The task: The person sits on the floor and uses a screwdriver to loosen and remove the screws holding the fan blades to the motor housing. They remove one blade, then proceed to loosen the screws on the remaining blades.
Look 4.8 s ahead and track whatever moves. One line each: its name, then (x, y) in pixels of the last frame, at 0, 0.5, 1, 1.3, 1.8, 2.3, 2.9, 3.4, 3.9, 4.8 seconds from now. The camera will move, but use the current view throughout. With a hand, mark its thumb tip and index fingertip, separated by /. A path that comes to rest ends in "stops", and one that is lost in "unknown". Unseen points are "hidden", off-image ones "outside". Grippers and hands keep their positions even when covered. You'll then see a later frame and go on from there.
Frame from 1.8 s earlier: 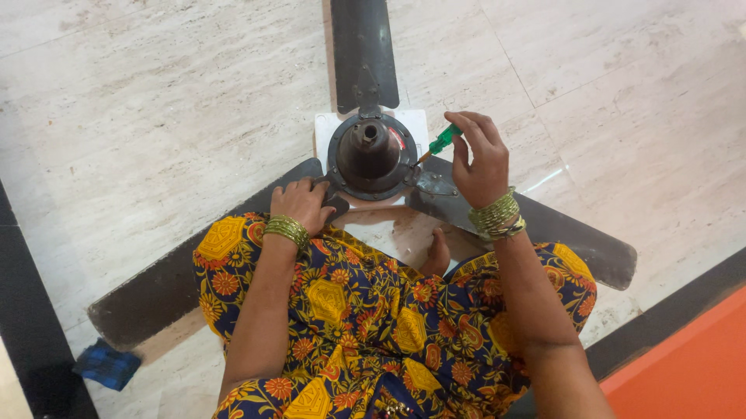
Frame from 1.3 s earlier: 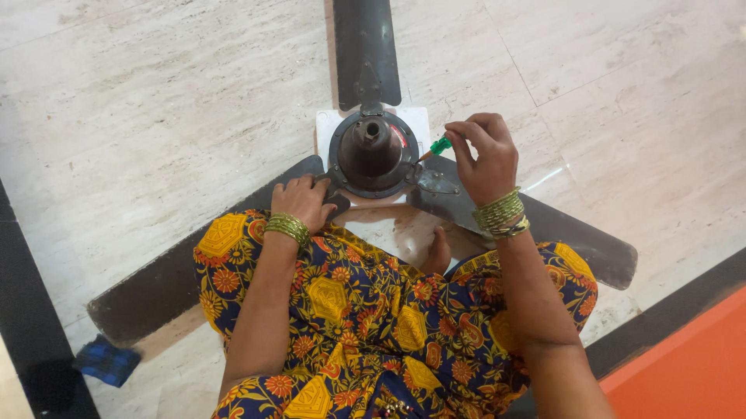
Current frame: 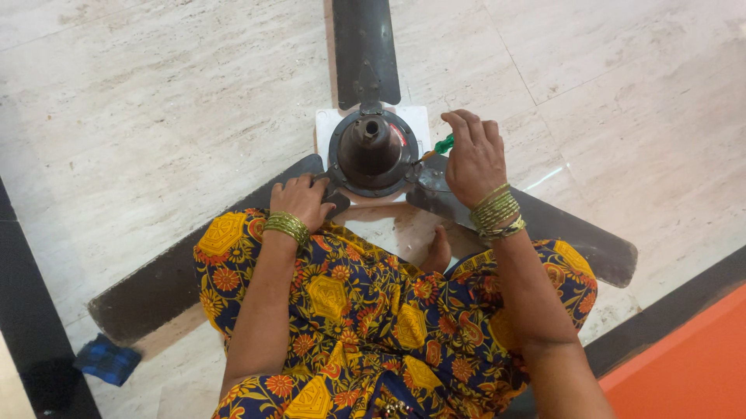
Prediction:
green-handled screwdriver: (439, 147) (437, 143) (438, 142) (435, 145) (434, 145) (436, 143) (438, 139) (438, 140) (440, 142) (459, 135)
left hand: (333, 207)/(326, 181) (333, 207)/(325, 180) (333, 207)/(326, 180) (333, 207)/(325, 180) (333, 206)/(326, 180) (333, 205)/(326, 179) (333, 205)/(326, 177) (333, 204)/(326, 177) (333, 202)/(326, 175) (384, 182)/(384, 179)
right hand: (462, 148)/(449, 115) (459, 139)/(447, 117) (457, 137)/(453, 115) (448, 134)/(448, 120) (449, 134)/(447, 122) (448, 133)/(437, 116) (461, 142)/(443, 117) (452, 130)/(454, 118) (463, 142)/(451, 122) (482, 132)/(478, 110)

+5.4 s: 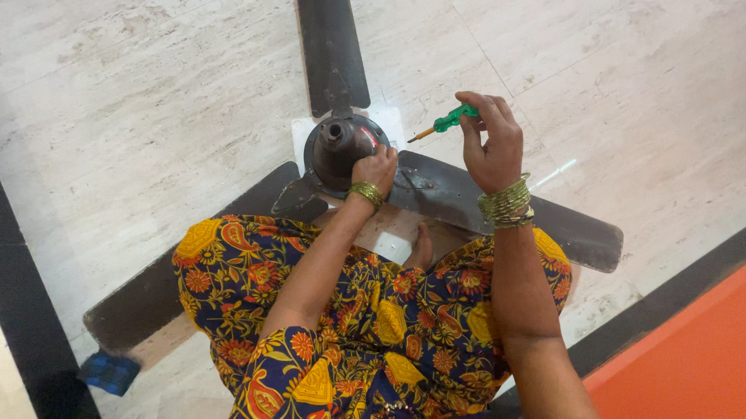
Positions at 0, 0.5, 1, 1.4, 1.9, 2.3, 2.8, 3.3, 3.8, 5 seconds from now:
green-handled screwdriver: (443, 123) (441, 128) (438, 131) (437, 131) (435, 130) (443, 124) (445, 128) (437, 137) (420, 151) (393, 157)
left hand: (387, 161)/(386, 158) (393, 159)/(392, 155) (395, 159)/(395, 156) (396, 159)/(395, 155) (396, 159)/(397, 156) (383, 165)/(385, 159) (395, 186)/(392, 161) (378, 212)/(376, 188) (383, 206)/(380, 181) (385, 197)/(379, 175)
right hand: (465, 116)/(459, 92) (463, 118)/(455, 96) (461, 119)/(452, 98) (459, 119)/(452, 98) (458, 118)/(449, 98) (466, 114)/(460, 90) (468, 116)/(470, 85) (456, 122)/(454, 97) (434, 135)/(436, 111) (401, 148)/(401, 124)

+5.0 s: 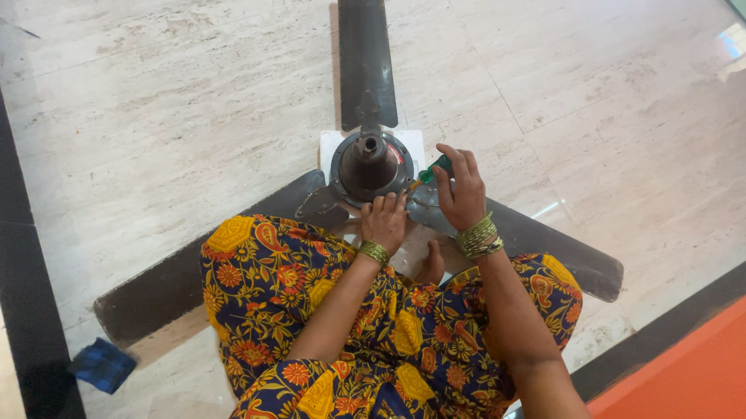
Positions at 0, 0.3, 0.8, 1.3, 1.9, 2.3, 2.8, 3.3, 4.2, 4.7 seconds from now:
left hand: (407, 212)/(403, 191) (407, 213)/(402, 192) (408, 213)/(403, 191) (375, 235)/(375, 216) stops
right hand: (438, 166)/(441, 144) (440, 165)/(443, 143) (429, 170)/(433, 148) (422, 182)/(427, 174) (421, 178)/(430, 172) (420, 174)/(436, 173) (420, 176)/(434, 175) (420, 176)/(435, 173) (417, 177)/(431, 173) (416, 184)/(429, 178)

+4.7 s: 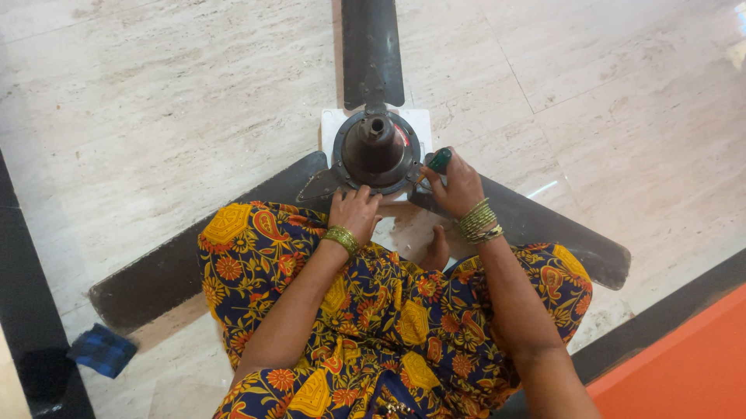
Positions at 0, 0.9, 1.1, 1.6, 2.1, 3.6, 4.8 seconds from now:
green-handled screwdriver: (435, 164) (447, 156) (439, 158) (433, 158) (449, 151) (435, 168) (435, 154)
left hand: (381, 220)/(378, 197) (381, 220)/(379, 197) (383, 213)/(381, 193) (432, 167)/(444, 135) (387, 189)/(390, 171) (434, 171)/(452, 148) (440, 157)/(447, 130)
right hand: (425, 167)/(439, 161) (434, 157)/(447, 152) (428, 160)/(442, 154) (425, 172)/(428, 154) (430, 159)/(444, 150) (421, 178)/(422, 168) (426, 168)/(426, 156)

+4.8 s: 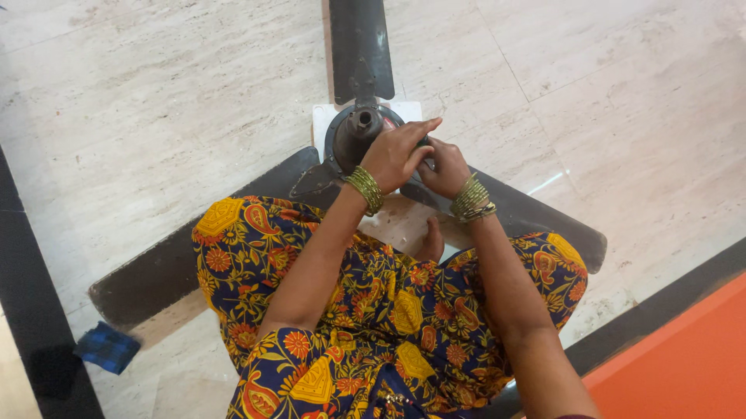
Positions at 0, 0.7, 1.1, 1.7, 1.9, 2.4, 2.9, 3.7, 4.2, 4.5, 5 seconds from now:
green-handled screwdriver: (425, 145) (428, 135) (425, 134) (427, 134) (423, 131) (428, 139) (430, 136) (422, 135) stops
left hand: (430, 147)/(436, 121) (427, 140)/(435, 120) (428, 140)/(431, 112) (427, 141)/(436, 113) (429, 137)/(429, 120) (432, 132)/(442, 116) (432, 138)/(440, 118) stops
right hand: (418, 160)/(418, 148) (426, 151)/(424, 126) (424, 148)/(424, 119) (420, 151)/(423, 122) (421, 151)/(422, 121) (421, 150)/(422, 131) (421, 155)/(423, 137) (417, 155)/(417, 123) (421, 150)/(422, 110) stops

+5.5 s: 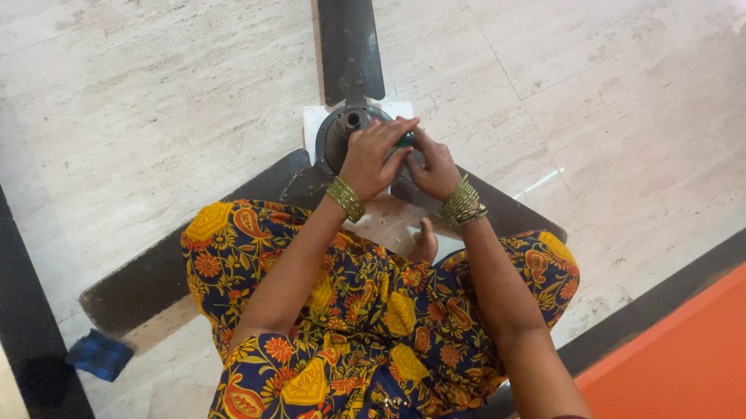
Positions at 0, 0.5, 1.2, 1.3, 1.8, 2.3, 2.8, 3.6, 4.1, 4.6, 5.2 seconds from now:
green-handled screwdriver: (404, 140) (407, 154) (405, 151) (404, 152) (340, 164) stops
dark brown fan blade: (493, 211) (493, 211) (493, 211) (493, 211) (493, 211) (493, 211) (493, 211) (516, 204) (548, 213) (530, 201) (530, 201)
left hand: (413, 151)/(415, 121) (409, 163)/(413, 137) (405, 168)/(408, 134) (407, 163)/(409, 134) (339, 158)/(340, 143) (335, 158)/(334, 146) (336, 158)/(334, 147) (339, 156)/(337, 145) stops
right hand: (409, 156)/(407, 119) (409, 167)/(407, 142) (402, 170)/(406, 145) (398, 168)/(405, 145) (395, 177)/(399, 168) (393, 182)/(398, 178) (371, 245)/(380, 236) (469, 180)/(467, 170) (490, 170)/(489, 154) (448, 144)/(445, 123) (408, 170)/(410, 151)

